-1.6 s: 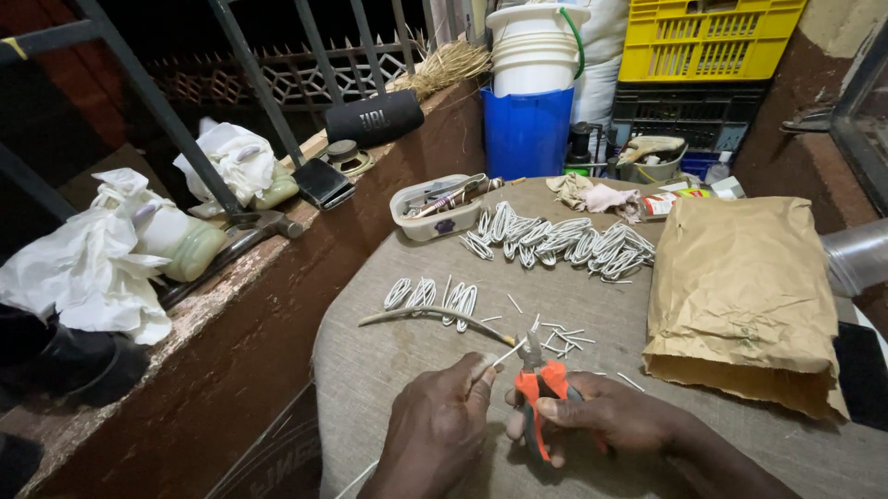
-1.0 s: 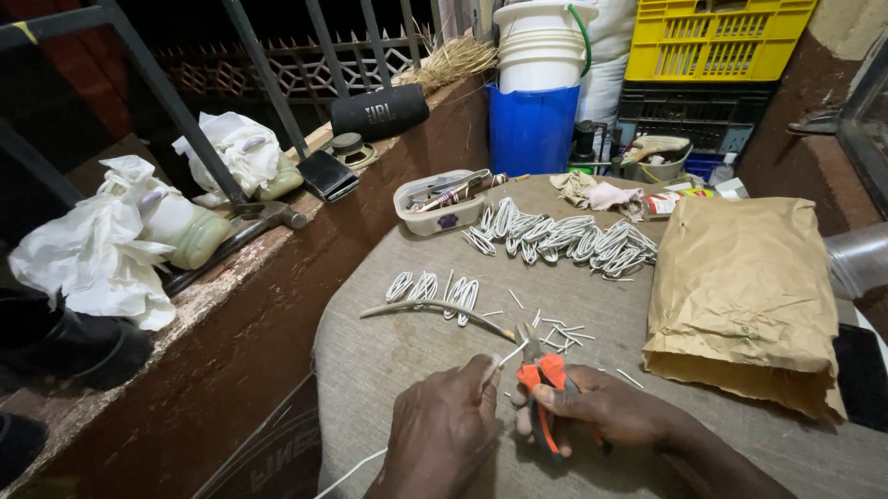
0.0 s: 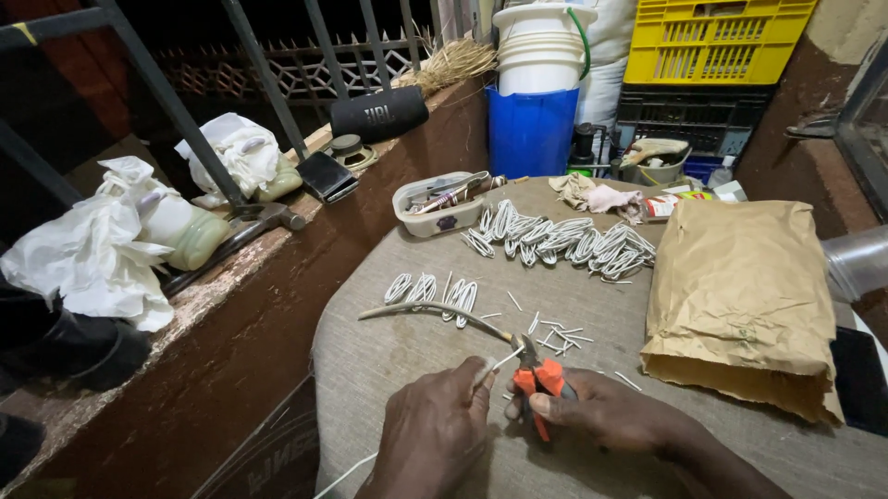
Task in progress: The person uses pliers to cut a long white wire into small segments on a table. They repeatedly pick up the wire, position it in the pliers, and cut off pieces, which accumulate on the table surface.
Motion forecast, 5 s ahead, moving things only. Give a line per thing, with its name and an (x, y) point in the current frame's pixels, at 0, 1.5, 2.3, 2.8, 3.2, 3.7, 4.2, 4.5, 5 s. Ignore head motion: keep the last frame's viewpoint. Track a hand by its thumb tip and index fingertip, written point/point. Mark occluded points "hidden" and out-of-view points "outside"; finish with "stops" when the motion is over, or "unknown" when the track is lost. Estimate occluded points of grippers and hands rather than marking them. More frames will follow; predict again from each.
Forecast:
orange-handled cutting pliers: (541, 381) (566, 343) (594, 325) (590, 325) (589, 318) (592, 318) (599, 327) stops
long white wire: (497, 365) (385, 374) (432, 330) (434, 335) (435, 336) (433, 332) (436, 355) (436, 353) (437, 344)
left hand: (488, 382)/(481, 389) (511, 330)/(511, 328) (546, 285)/(542, 285) (556, 292)/(553, 290) (554, 292)/(554, 287) (550, 299)/(560, 284) (544, 302)/(555, 293) (554, 298)/(557, 299) (559, 306)/(556, 305)
right hand: (531, 402)/(515, 417) (544, 346)/(560, 385) (587, 346)/(601, 363) (579, 348)/(576, 353) (567, 326)/(558, 308) (572, 323)/(593, 364) (578, 336)/(598, 368) (580, 351)/(588, 363) (573, 338)/(576, 346)

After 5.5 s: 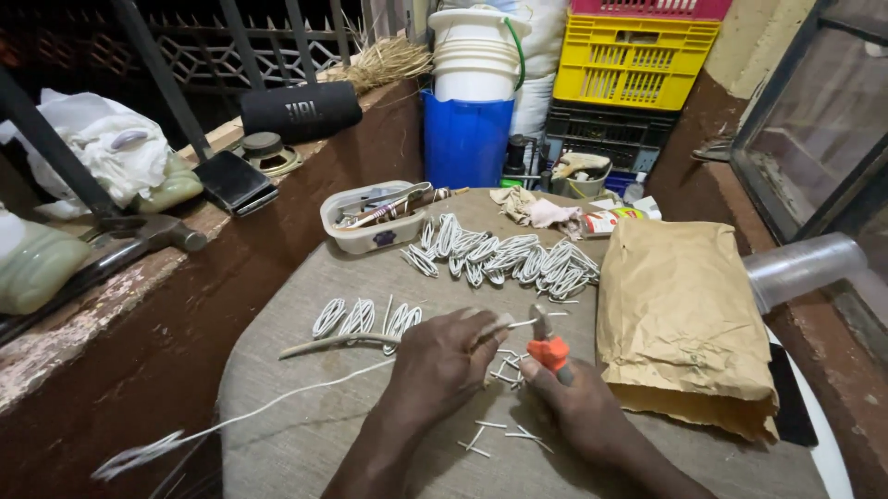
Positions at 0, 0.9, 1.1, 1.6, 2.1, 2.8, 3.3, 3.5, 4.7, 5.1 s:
orange-handled cutting pliers: (549, 355) (546, 373) (546, 370) (552, 360) (551, 365) (540, 356) (535, 363) (534, 352) (539, 358) (556, 343)
long white wire: (347, 377) (376, 411) (380, 411) (350, 389) (343, 388) (336, 406) (337, 411) (339, 417) (328, 399) (379, 439)
left hand: (503, 334)/(499, 333) (514, 336)/(501, 348) (514, 346)/(507, 352) (523, 336)/(507, 331) (516, 334)/(516, 335) (492, 324)/(490, 325) (482, 331)/(481, 345) (484, 328)/(484, 346) (497, 344)/(495, 339) (507, 343)/(504, 342)
right hand: (520, 365)/(544, 404) (527, 393)/(528, 402) (527, 386)/(529, 403) (523, 379)/(524, 375) (527, 367)/(535, 411) (535, 373)/(571, 402) (544, 384)/(568, 412) (538, 375)/(537, 393) (522, 381)/(537, 390) (536, 362)/(530, 337)

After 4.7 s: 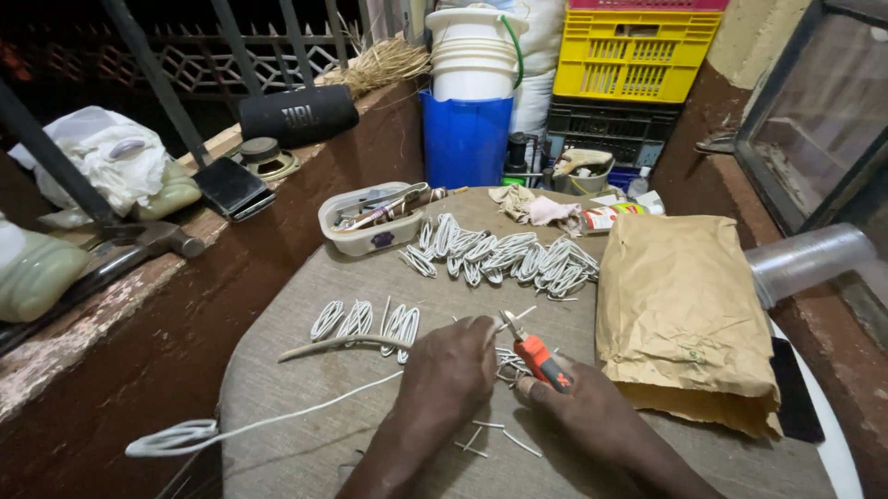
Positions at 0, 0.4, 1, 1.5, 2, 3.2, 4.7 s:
orange-handled cutting pliers: (537, 358) (553, 342) (550, 350) (543, 359) (542, 346) (537, 357) (540, 363)
long white wire: (326, 403) (378, 442) (343, 396) (338, 402) (356, 396) (353, 394) (365, 412)
right hand: (520, 381)/(536, 390) (534, 361)/(528, 337) (535, 378)/(520, 395) (529, 383)/(539, 399) (528, 375)/(522, 386) (523, 382)/(509, 362) (523, 385)/(514, 385)

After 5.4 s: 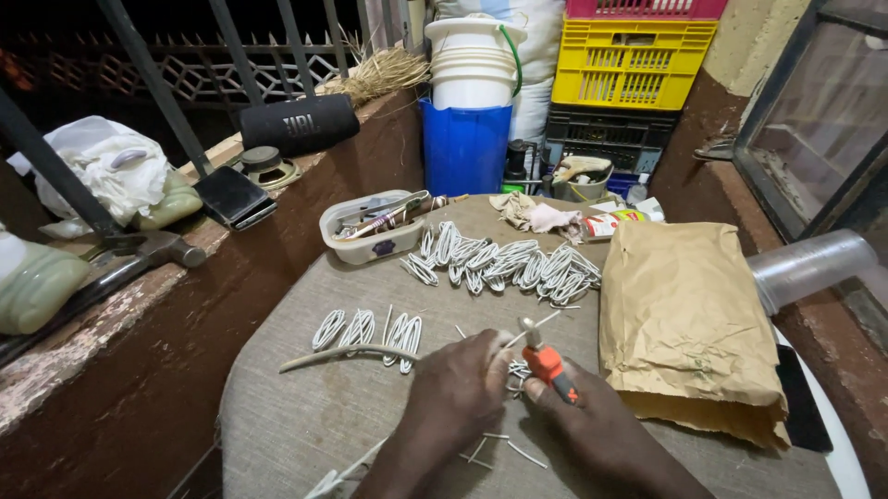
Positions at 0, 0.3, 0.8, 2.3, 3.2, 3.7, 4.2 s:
orange-handled cutting pliers: (545, 365) (557, 346) (550, 367) (537, 375) (550, 373) (554, 363) (558, 359)
long white wire: (368, 456) (360, 421) (356, 429) (358, 410) (371, 429) (377, 440) (504, 330)
left hand: (508, 356)/(504, 353) (501, 346)/(494, 346) (490, 344)/(481, 355) (503, 350)/(489, 357) (510, 353)/(504, 356) (499, 357)/(498, 351) (488, 343)/(496, 347)
right hand: (525, 384)/(511, 381) (537, 364)/(535, 363) (533, 389)/(538, 412) (514, 387)/(525, 429) (536, 401)/(532, 416) (530, 380)/(530, 380) (537, 369)/(530, 401)

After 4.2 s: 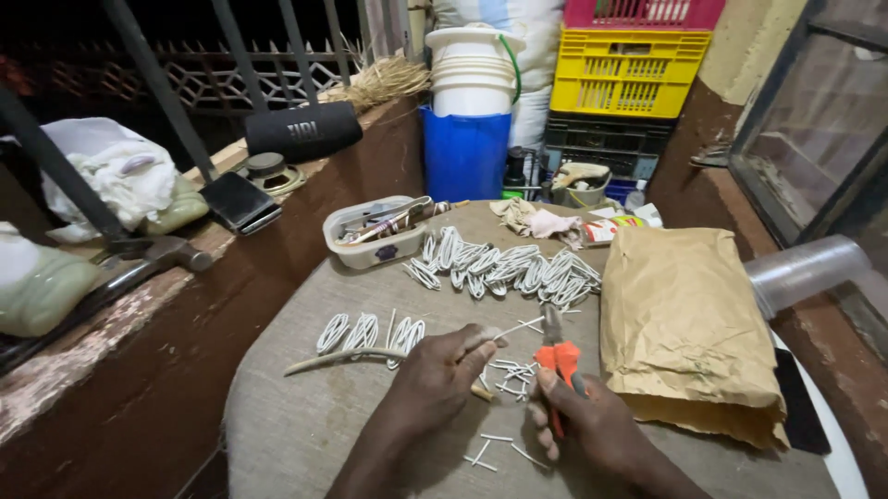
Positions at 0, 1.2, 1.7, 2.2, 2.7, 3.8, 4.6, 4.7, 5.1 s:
long white wire: (505, 333) (384, 431) (501, 336) (506, 337) (512, 345) (490, 332) (510, 345) (508, 345) (502, 343)
left hand: (489, 346)/(496, 351) (505, 361)/(505, 344) (494, 351)/(482, 356) (498, 354)/(486, 360) (509, 362)/(498, 362) (482, 344)/(466, 363) (501, 358)/(496, 361) (500, 359)/(495, 364) (498, 355)/(489, 349)
right hand: (537, 372)/(531, 403) (531, 390)/(520, 389) (537, 369)/(545, 417) (539, 390)/(549, 408) (532, 391)/(533, 396) (523, 394)/(535, 432) (534, 387)/(537, 391) (531, 385)/(535, 392) (523, 387)/(526, 385)

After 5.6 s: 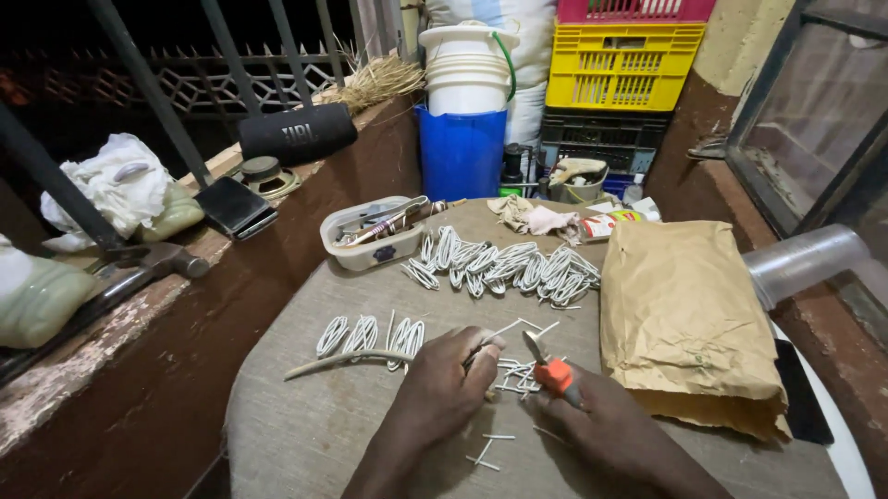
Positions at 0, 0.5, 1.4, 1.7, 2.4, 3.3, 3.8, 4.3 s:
orange-handled cutting pliers: (554, 376) (549, 377) (554, 377) (556, 378) (557, 417) (570, 437) stops
long white wire: (494, 337) (502, 346) (508, 358) (511, 356) (481, 344) (524, 425) (534, 383) (547, 383)
left hand: (494, 353)/(496, 356) (515, 363)/(498, 369) (523, 367)/(507, 362) (526, 366)/(505, 366) (491, 355)/(512, 359) (543, 408)/(525, 441) (522, 354)/(512, 398) (523, 381)/(525, 342)
right hand: (533, 397)/(528, 398) (535, 407)/(532, 386) (528, 393)/(535, 385) (526, 391)/(528, 396) (529, 431)/(558, 451) (551, 374)/(543, 379) (550, 358)/(545, 384) (581, 336)/(570, 362)

